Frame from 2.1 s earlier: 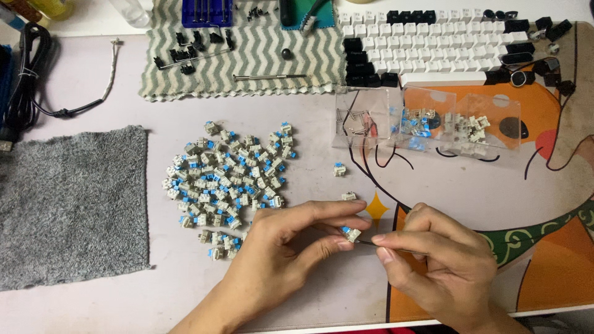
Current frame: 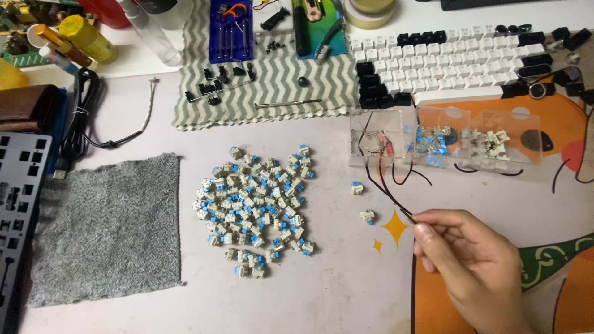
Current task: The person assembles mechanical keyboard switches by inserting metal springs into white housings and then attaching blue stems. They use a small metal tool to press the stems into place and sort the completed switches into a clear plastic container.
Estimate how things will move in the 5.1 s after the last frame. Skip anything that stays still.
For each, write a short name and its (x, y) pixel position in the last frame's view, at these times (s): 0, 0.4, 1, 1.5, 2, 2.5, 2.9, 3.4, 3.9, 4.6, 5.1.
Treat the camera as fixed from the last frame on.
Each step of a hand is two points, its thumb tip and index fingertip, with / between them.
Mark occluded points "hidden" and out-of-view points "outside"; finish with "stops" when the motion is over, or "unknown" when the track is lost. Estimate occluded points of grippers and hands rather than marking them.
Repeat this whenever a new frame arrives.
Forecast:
white keyboard switch with blue stem: hidden hidden (375, 280) (376, 285) (371, 281) (370, 281) (369, 281) (375, 291) (377, 295) (378, 297) (381, 301)
small thin metal screwdriver: (408, 216) (410, 218) (427, 288) (420, 290) (412, 291) (405, 299) (383, 289) (399, 297) (415, 305) hidden hidden
right hand: (421, 231)/(414, 221) (423, 232)/(414, 222) (397, 282)/(389, 275) (397, 284)/(387, 277) (391, 286)/(385, 279) (387, 294)/(382, 290) (389, 296)/(383, 290) (397, 292)/(398, 315) (399, 303)/(395, 306) (406, 310)/(393, 289) (417, 313)/(399, 295)

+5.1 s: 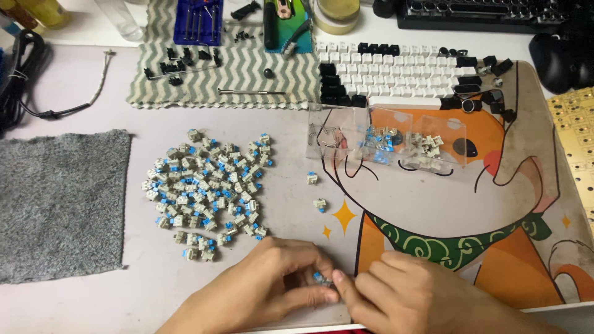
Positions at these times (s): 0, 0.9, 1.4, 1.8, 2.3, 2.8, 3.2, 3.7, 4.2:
white keyboard switch with blue stem: (322, 278) (336, 221) (311, 204) (312, 196) (320, 178) hidden hidden hidden hidden
clear plastic container of white switch housings: (437, 142) (437, 142) (437, 142) (437, 142) (437, 142) (438, 141) (441, 146) (436, 155) (430, 150)
left hand: (338, 297)/(329, 287) (343, 244)/(336, 217) (328, 218)/(319, 196) (318, 206)/(323, 190) (320, 187)/(330, 168) (395, 125)/(414, 97) (375, 113)/(379, 86) (376, 179)/(399, 93) (374, 162)/(397, 86)
right hand: (353, 291)/(340, 275) (357, 218)/(347, 212) (371, 138)/(371, 129) (437, 116)/(442, 102) (491, 142)/(496, 120) (442, 164)/(480, 115) (440, 168)/(458, 107) (444, 178)/(458, 105) (452, 184)/(472, 107)

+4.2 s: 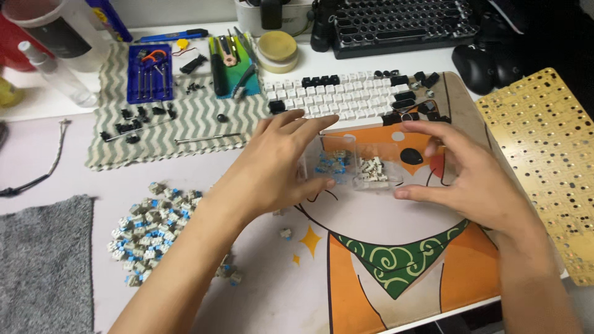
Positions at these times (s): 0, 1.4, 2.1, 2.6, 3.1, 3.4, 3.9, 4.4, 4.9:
clear plastic container of white switch housings: (377, 167) (380, 179) (377, 186) (378, 187) (378, 186) (378, 187) (378, 186) (375, 188) (374, 192)
left hand: (328, 187)/(333, 118) (282, 258)/(288, 240) (297, 245)/(299, 228) (297, 247)/(301, 232) (301, 253)/(303, 239) (298, 253)/(301, 241) stops
right hand: (400, 196)/(402, 126) (392, 201)/(372, 145) (394, 187)/(384, 179) (376, 194)/(380, 202) (378, 202)/(375, 203) (364, 198)/(370, 203) (386, 189)/(366, 205) (366, 200)/(355, 202) (366, 199)/(358, 197)

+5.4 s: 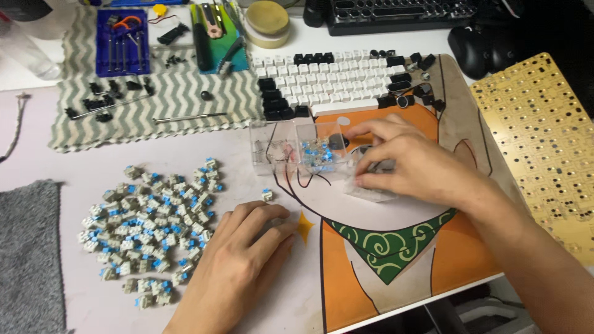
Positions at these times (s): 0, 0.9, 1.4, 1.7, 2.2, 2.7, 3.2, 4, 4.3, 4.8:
white keyboard switch with blue stem: hidden hidden hidden hidden hidden (277, 231) (286, 260) (286, 256) (287, 262) (288, 262)
small thin metal screwdriver: hidden hidden hidden hidden hidden (392, 231) (361, 244) (323, 260) (330, 264) (335, 262)
left hand: (292, 240)/(289, 228) (279, 230)/(281, 215) (275, 231)/(276, 219) (274, 230)/(272, 223) (276, 229)/(268, 225) (282, 240)/(280, 216) (304, 269)/(291, 251) (294, 272)/(290, 249) (296, 276)/(291, 259) (294, 274)/(292, 257)
right hand: (359, 186)/(357, 183) (387, 185)/(387, 191) (386, 183)/(391, 185) (391, 208)/(379, 161) (387, 200)/(370, 136) (387, 235)/(355, 207) (327, 263)/(308, 237) (328, 262)/(317, 252) (328, 266)/(318, 259) (326, 263)/(316, 258)

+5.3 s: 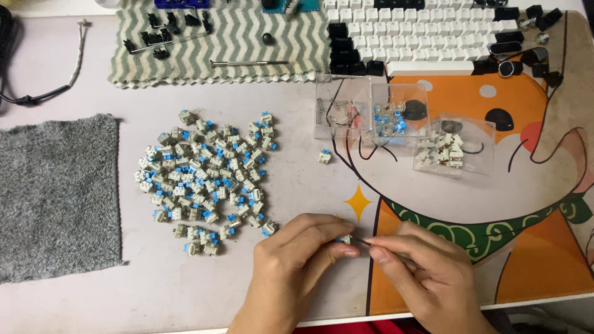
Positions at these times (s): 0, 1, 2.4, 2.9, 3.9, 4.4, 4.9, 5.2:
white keyboard switch with blue stem: (344, 239) (347, 241) (346, 239) (346, 235) (344, 242) (353, 248) (356, 254) (357, 257)
small thin metal screwdriver: (384, 251) (367, 252) (363, 248) (362, 246) (373, 249) (372, 255) (373, 258) (369, 261)
left hand: (351, 250)/(353, 234) (350, 251)/(354, 234) (350, 248)/(356, 230) (348, 247)/(354, 225) (351, 258)/(355, 229) (356, 260)/(364, 239) (356, 264)/(366, 250) (356, 266)/(370, 253)
right hand: (377, 251)/(365, 240) (384, 250)/(371, 255) (372, 257)/(368, 241) (373, 255)/(369, 243) (383, 256)/(377, 240) (379, 259)/(372, 247) (378, 263)/(370, 254) (377, 263)/(370, 255)

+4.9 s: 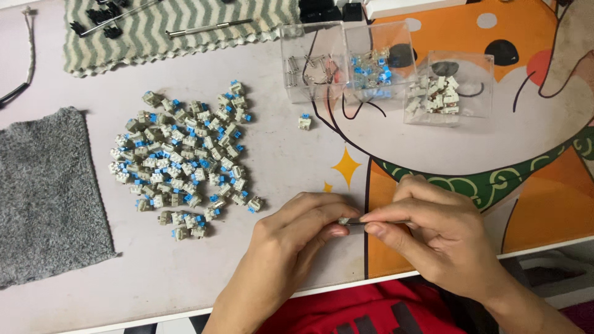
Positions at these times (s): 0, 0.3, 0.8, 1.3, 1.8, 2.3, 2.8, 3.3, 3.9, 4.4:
small thin metal screwdriver: (366, 223) (362, 225) (360, 227) (361, 224) (356, 216) (354, 223) (355, 223) (358, 225) (405, 229) (399, 234)
left hand: (344, 231)/(356, 215) (344, 233)/(359, 217) (345, 234)/(361, 218) (346, 233)/(360, 220) (349, 234)/(347, 214) (341, 228)/(344, 210) (342, 225)/(345, 209) (343, 234)/(351, 213) (345, 234)/(343, 208) (349, 235)/(344, 220)
right hand: (371, 226)/(362, 218) (370, 227)/(362, 219) (371, 227)/(364, 220) (375, 223)/(365, 215) (370, 225)/(359, 206) (363, 230)/(356, 211) (365, 233)/(355, 214) (366, 231)/(358, 218) (378, 222)/(371, 205) (367, 225)/(358, 214)

